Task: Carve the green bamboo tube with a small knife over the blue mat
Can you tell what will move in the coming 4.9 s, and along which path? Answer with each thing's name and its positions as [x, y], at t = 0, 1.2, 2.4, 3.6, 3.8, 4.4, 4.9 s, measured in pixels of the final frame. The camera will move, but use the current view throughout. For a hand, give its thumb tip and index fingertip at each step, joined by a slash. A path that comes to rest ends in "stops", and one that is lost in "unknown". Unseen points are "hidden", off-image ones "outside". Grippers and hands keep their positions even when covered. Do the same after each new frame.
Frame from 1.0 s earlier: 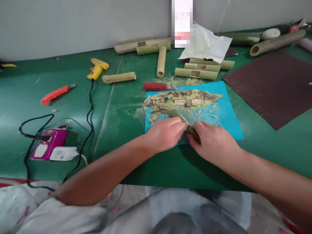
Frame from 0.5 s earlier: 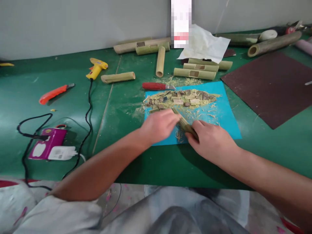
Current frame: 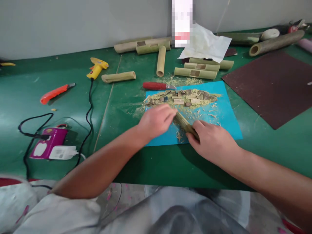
small dark piece of sandpaper: hidden hidden [168, 108] [164, 117] [166, 118] hidden hidden
left hand: [177, 117]/[178, 119] [179, 119]/[180, 120] [168, 106]/[173, 107] [172, 113]/[175, 113] [175, 114]/[176, 115] [178, 116]/[179, 118] [180, 119]/[180, 121]

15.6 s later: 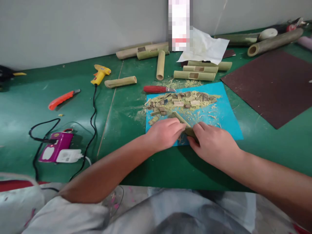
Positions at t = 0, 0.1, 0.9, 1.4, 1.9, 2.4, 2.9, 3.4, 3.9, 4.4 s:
green bamboo tube: [188, 128] [187, 126] [187, 127] [187, 127] [187, 126] [187, 128] [187, 127] [187, 127] [188, 128] [188, 121]
small dark piece of sandpaper: hidden hidden hidden hidden hidden hidden hidden hidden [168, 117] [182, 124]
left hand: [180, 121]/[179, 124] [180, 120]/[179, 123] [181, 122]/[180, 123] [183, 125]/[181, 129] [184, 127]/[181, 131] [182, 124]/[181, 128] [178, 120]/[178, 124] [179, 120]/[178, 123] [176, 117]/[178, 118] [184, 126]/[189, 120]
right hand: [192, 135]/[197, 136] [192, 135]/[197, 136] [192, 135]/[196, 136] [191, 135]/[196, 136] [192, 136]/[196, 137] [191, 135]/[196, 137] [191, 135]/[196, 137] [192, 135]/[197, 136] [188, 133]/[196, 131] [191, 127]/[190, 131]

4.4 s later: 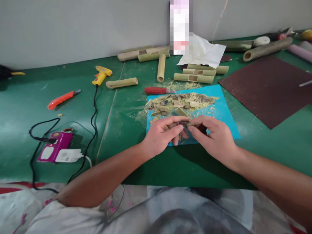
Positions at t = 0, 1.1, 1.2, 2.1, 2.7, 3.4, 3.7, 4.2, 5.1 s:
small dark piece of sandpaper: [182, 124] [178, 117] [179, 119] [184, 125] [184, 127] [184, 122] [184, 124] [184, 126] [172, 117]
left hand: [184, 126]/[189, 121] [181, 121]/[177, 121] [183, 123]/[179, 123] [185, 127]/[179, 132] [184, 128]/[182, 130] [181, 123]/[178, 122] [184, 127]/[182, 122] [186, 127]/[188, 122] [181, 115]/[182, 115]
right hand: [190, 127]/[190, 131] [189, 129]/[187, 116] [189, 129]/[184, 116] [189, 129]/[183, 127] [190, 128]/[189, 132] [187, 124]/[192, 130] [188, 123]/[193, 130] [187, 123]/[191, 130] [193, 131]/[197, 130]

